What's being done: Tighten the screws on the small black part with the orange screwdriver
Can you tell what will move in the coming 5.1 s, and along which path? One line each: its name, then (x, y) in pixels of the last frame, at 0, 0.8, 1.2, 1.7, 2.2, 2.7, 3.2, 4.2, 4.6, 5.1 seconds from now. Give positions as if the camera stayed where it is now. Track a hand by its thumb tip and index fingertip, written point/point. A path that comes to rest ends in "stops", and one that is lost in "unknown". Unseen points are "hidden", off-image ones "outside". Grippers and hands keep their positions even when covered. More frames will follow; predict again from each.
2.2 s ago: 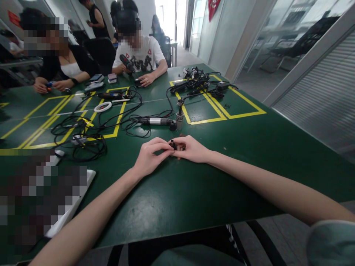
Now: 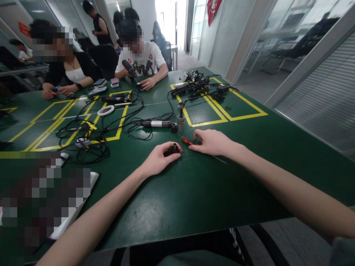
orange and black screwdriver: (187, 141) (175, 117) (174, 119) (173, 122) (176, 125) (177, 127) (175, 123) (172, 126) stops
left hand: (182, 156)/(182, 151) (182, 156)/(182, 150) (182, 157)/(182, 150) (181, 157)/(182, 150) (182, 156)/(182, 150) (181, 156)/(181, 152) (181, 157)/(182, 150) (175, 157)/(181, 152) (172, 153)/(181, 151) (177, 157)/(181, 153)
right hand: (189, 145)/(194, 141) (170, 126)/(167, 99) (172, 129)/(166, 102) (169, 131)/(161, 105) (170, 130)/(160, 112) (168, 129)/(160, 118) (170, 125)/(154, 111) (167, 128)/(154, 118) (173, 121)/(155, 113) (171, 126)/(156, 118)

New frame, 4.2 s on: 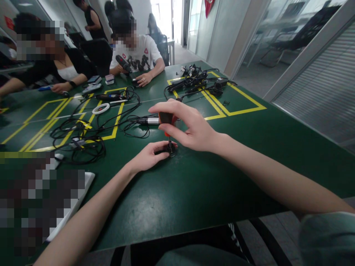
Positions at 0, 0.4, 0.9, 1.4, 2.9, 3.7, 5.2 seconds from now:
left hand: (173, 155)/(178, 150) (169, 150)/(178, 149) (174, 154)/(178, 150) (175, 156)/(177, 150) (170, 153)/(172, 146) (118, 132)/(120, 130) (120, 134)/(120, 137)
right hand: (162, 125)/(147, 115) (167, 118)/(148, 110) (166, 123)/(149, 115) (164, 121)/(143, 110) (159, 123)/(147, 109) (159, 120)/(153, 107) (159, 122)/(151, 108)

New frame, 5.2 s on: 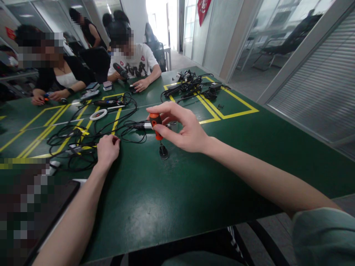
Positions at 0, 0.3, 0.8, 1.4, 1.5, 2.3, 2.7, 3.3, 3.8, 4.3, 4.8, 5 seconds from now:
orange and black screwdriver: (157, 126) (159, 124) (161, 126) (163, 124) (163, 123) (163, 123) (163, 121) (166, 119) (162, 121) (158, 125) stops
left hand: (117, 140)/(118, 142) (138, 136)/(140, 135) (160, 146)/(163, 146) (163, 148)/(165, 146) (163, 148)/(165, 147) (164, 155)/(166, 147) (171, 158)/(165, 152) (172, 158)/(163, 153) (172, 158)/(165, 153) stops
right hand: (154, 128)/(145, 115) (151, 130)/(148, 115) (147, 133)/(155, 119) (149, 129)/(160, 115) (149, 128)/(160, 114) (151, 126)/(160, 111) (154, 123)/(157, 109) (155, 126)/(153, 110) (154, 130)/(161, 134) (149, 136)/(161, 137) (149, 134)/(158, 137) (150, 134)/(157, 136)

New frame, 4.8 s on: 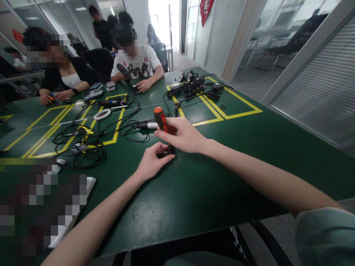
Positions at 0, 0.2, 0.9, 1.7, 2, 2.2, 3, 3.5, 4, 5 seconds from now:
orange and black screwdriver: (162, 123) (162, 123) (166, 122) (164, 124) (165, 124) (164, 124) (165, 125) (167, 125) (170, 125) (165, 127)
left hand: (175, 156)/(170, 152) (174, 156)/(170, 153) (173, 156)/(172, 154) (173, 159)/(173, 154) (168, 154)/(176, 146) (170, 153)/(176, 152) (176, 162)/(176, 153) (176, 158)/(169, 154) (169, 159)/(174, 145) (167, 148)/(176, 151)
right hand: (153, 134)/(162, 136) (154, 133)/(161, 136) (161, 133)/(149, 108) (160, 129)/(155, 113) (162, 127)/(155, 112) (162, 127)/(155, 113) (158, 129)/(156, 115) (163, 126)/(157, 115) (157, 129)/(162, 116) (160, 131)/(157, 118)

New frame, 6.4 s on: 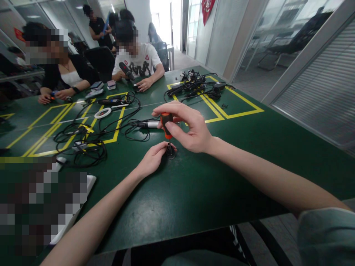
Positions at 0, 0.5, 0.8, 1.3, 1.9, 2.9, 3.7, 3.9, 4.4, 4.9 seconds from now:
left hand: (167, 148)/(176, 151) (166, 147)/(174, 150) (167, 147)/(175, 150) (166, 147)/(175, 150) (165, 147)/(173, 150) (163, 145)/(169, 148) unknown
right hand: (166, 124)/(152, 116) (165, 127)/(152, 115) (158, 131)/(152, 117) (162, 127)/(152, 115) (160, 129)/(153, 116) (163, 126)/(156, 120) (160, 127)/(151, 119) (167, 118)/(152, 113) (161, 129)/(151, 120) (162, 123)/(150, 116)

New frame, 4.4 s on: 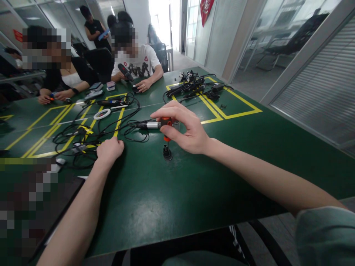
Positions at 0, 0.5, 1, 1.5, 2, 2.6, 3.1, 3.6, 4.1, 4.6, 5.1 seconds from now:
left hand: (120, 142)/(116, 144) (118, 140)/(119, 138) (115, 140)/(116, 141) (110, 141)/(110, 139) (133, 136)/(135, 136) (168, 148)/(168, 145) (168, 151)/(170, 151) (175, 159)/(175, 148) (174, 160)/(173, 152) stops
right hand: (159, 130)/(149, 121) (160, 124)/(148, 118) (165, 122)/(148, 114) (165, 123)/(150, 118) (158, 126)/(154, 120) (163, 125)/(151, 116) (162, 125)/(152, 115) (161, 126)/(151, 115) (162, 125)/(152, 114) (163, 124)/(154, 113) (163, 123)/(155, 112)

